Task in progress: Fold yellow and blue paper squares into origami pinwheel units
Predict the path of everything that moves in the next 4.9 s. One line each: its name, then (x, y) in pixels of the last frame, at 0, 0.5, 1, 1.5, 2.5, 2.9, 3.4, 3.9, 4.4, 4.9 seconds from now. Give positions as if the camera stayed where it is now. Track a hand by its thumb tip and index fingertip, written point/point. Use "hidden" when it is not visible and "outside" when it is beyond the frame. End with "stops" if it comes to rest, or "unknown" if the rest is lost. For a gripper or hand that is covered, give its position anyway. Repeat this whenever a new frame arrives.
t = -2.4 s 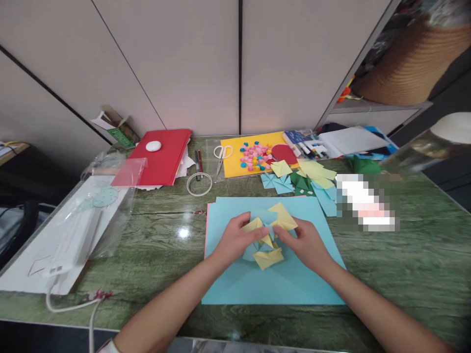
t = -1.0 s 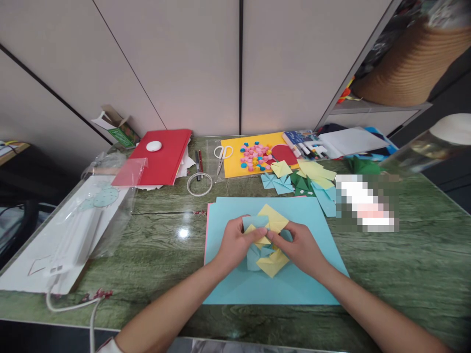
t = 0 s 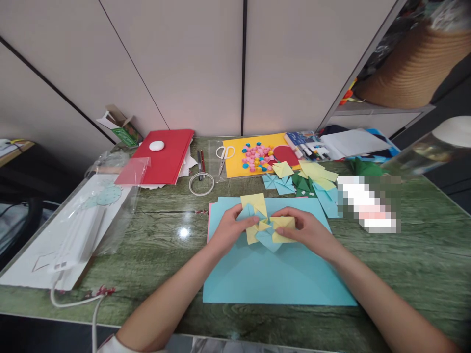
yellow and blue origami assembly: (265, 224) (266, 217) (265, 217) (260, 221) (260, 224) (263, 213) (262, 217) (263, 215) (261, 227) (269, 213)
left hand: (264, 217)/(263, 208) (255, 212)/(259, 200) (266, 220)/(267, 210) (252, 206)/(258, 203) (257, 214)/(253, 202) (258, 216)/(258, 202) (256, 210)/(258, 207) (260, 215)/(262, 211) (260, 221)/(264, 216) (259, 220)/(259, 202)
right hand: (280, 228)/(277, 219) (281, 223)/(282, 211) (271, 234)/(284, 227) (275, 236)/(275, 228) (281, 226)/(279, 210) (286, 216)/(286, 201) (271, 238)/(268, 226) (271, 236)/(269, 225) (278, 226)/(277, 208) (286, 215)/(287, 207)

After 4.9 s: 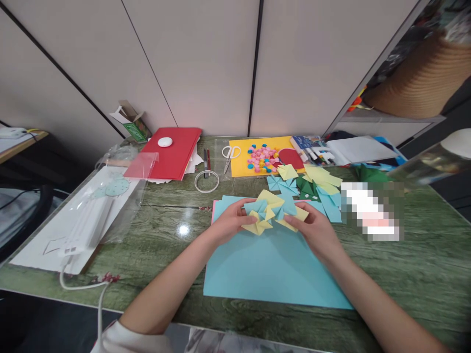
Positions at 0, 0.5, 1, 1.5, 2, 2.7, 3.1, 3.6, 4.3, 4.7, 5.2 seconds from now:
yellow and blue origami assembly: (273, 212) (273, 213) (272, 213) (272, 214) (270, 214) (270, 213) (265, 226) (266, 231) (268, 226) (265, 224) (270, 231)
left hand: (263, 218)/(263, 201) (264, 218)/(267, 204) (263, 218)/(266, 205) (272, 223)/(268, 211) (270, 221)/(267, 211) (259, 211)/(260, 212) (261, 211)/(261, 212) (269, 221)/(263, 223) (268, 219)/(259, 198) (263, 211)/(256, 213) (270, 222)/(265, 222)
right hand: (290, 215)/(291, 208) (290, 215)/(290, 208) (290, 216)/(289, 208) (286, 219)/(287, 214) (284, 221)/(285, 211) (287, 217)/(286, 209) (281, 226)/(280, 220) (280, 224)/(277, 219) (282, 233)/(276, 228) (288, 224)/(286, 210) (291, 225)/(282, 214)

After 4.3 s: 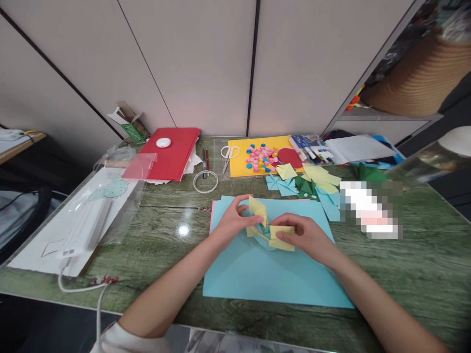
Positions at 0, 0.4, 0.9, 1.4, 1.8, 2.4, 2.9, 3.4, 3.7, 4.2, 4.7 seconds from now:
yellow and blue origami assembly: (266, 226) (264, 223) (269, 231) (268, 239) (268, 243) (272, 241) (277, 235) (274, 230) (272, 225) (273, 228) (272, 223)
left hand: (267, 219)/(257, 197) (262, 210)/(255, 213) (268, 221)/(264, 222) (270, 225)/(263, 232) (270, 227)/(256, 234) (268, 218)/(270, 225) (273, 233)/(275, 225) (271, 226)/(271, 219) (271, 224)/(268, 218) (273, 229)/(270, 219) (273, 231)/(269, 218)
right hand: (281, 232)/(275, 227) (287, 223)/(285, 209) (289, 224)/(280, 214) (289, 229)/(278, 221) (284, 227)/(277, 222) (288, 221)/(282, 214) (293, 214)/(289, 207) (294, 213)/(290, 204) (282, 227)/(296, 194) (281, 228)/(292, 195) (286, 220)/(296, 192)

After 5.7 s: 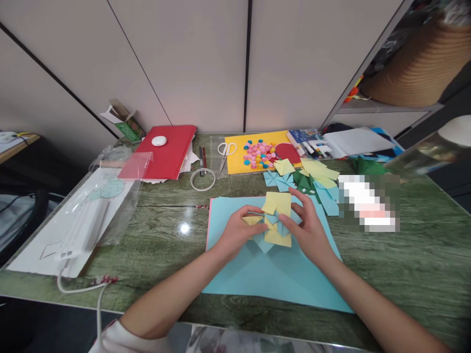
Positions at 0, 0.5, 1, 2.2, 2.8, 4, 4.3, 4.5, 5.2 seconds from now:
left hand: (274, 226)/(267, 213) (273, 228)/(273, 215) (271, 226)/(266, 218) (268, 216)/(271, 212) stops
right hand: (283, 215)/(292, 190) (285, 214)/(292, 188) (286, 215)/(289, 189) (286, 223)/(286, 193) (286, 226)/(284, 218) (280, 227)/(280, 224) (283, 224)/(284, 225) stops

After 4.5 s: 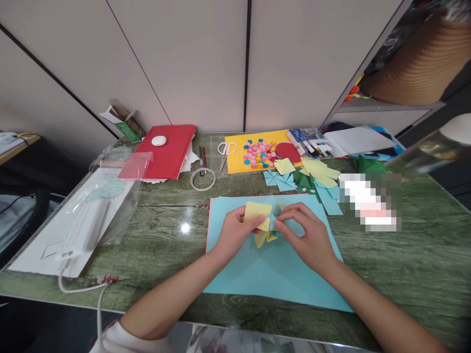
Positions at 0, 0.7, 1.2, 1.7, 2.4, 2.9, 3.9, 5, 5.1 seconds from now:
left hand: (270, 217)/(268, 215) (269, 219)/(267, 213) (272, 222)/(265, 216) (268, 218)/(261, 210) (267, 215)/(258, 211) (269, 216)/(266, 214) (267, 213)/(270, 218) (267, 212)/(268, 212) (268, 213)/(267, 214)
right hand: (284, 223)/(284, 225) (284, 221)/(285, 223) (282, 223)/(282, 225) (282, 223)/(282, 219) (283, 226)/(278, 223) (284, 222)/(281, 215) (282, 222)/(280, 219) (284, 222)/(277, 217) (282, 223)/(279, 221)

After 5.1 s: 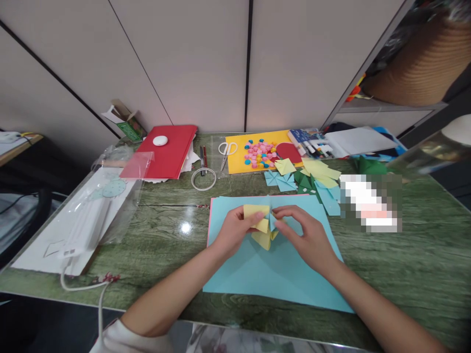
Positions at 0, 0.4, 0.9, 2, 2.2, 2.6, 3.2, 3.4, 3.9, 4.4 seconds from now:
left hand: (268, 213)/(267, 213) (275, 223)/(263, 223) (269, 217)/(266, 211) (271, 220)/(265, 214) (275, 224)/(262, 221) (270, 219)/(261, 215) (276, 225)/(267, 222) (277, 229)/(267, 221) (267, 217)/(261, 208) (265, 212)/(260, 203)
right hand: (282, 223)/(279, 221) (279, 226)/(279, 224) (282, 225)/(279, 217) (284, 220)/(285, 220) (281, 224)/(288, 224) (280, 223)/(281, 220) (278, 226)/(286, 229) (278, 225)/(284, 228) (279, 225)/(278, 206) (281, 222)/(285, 198)

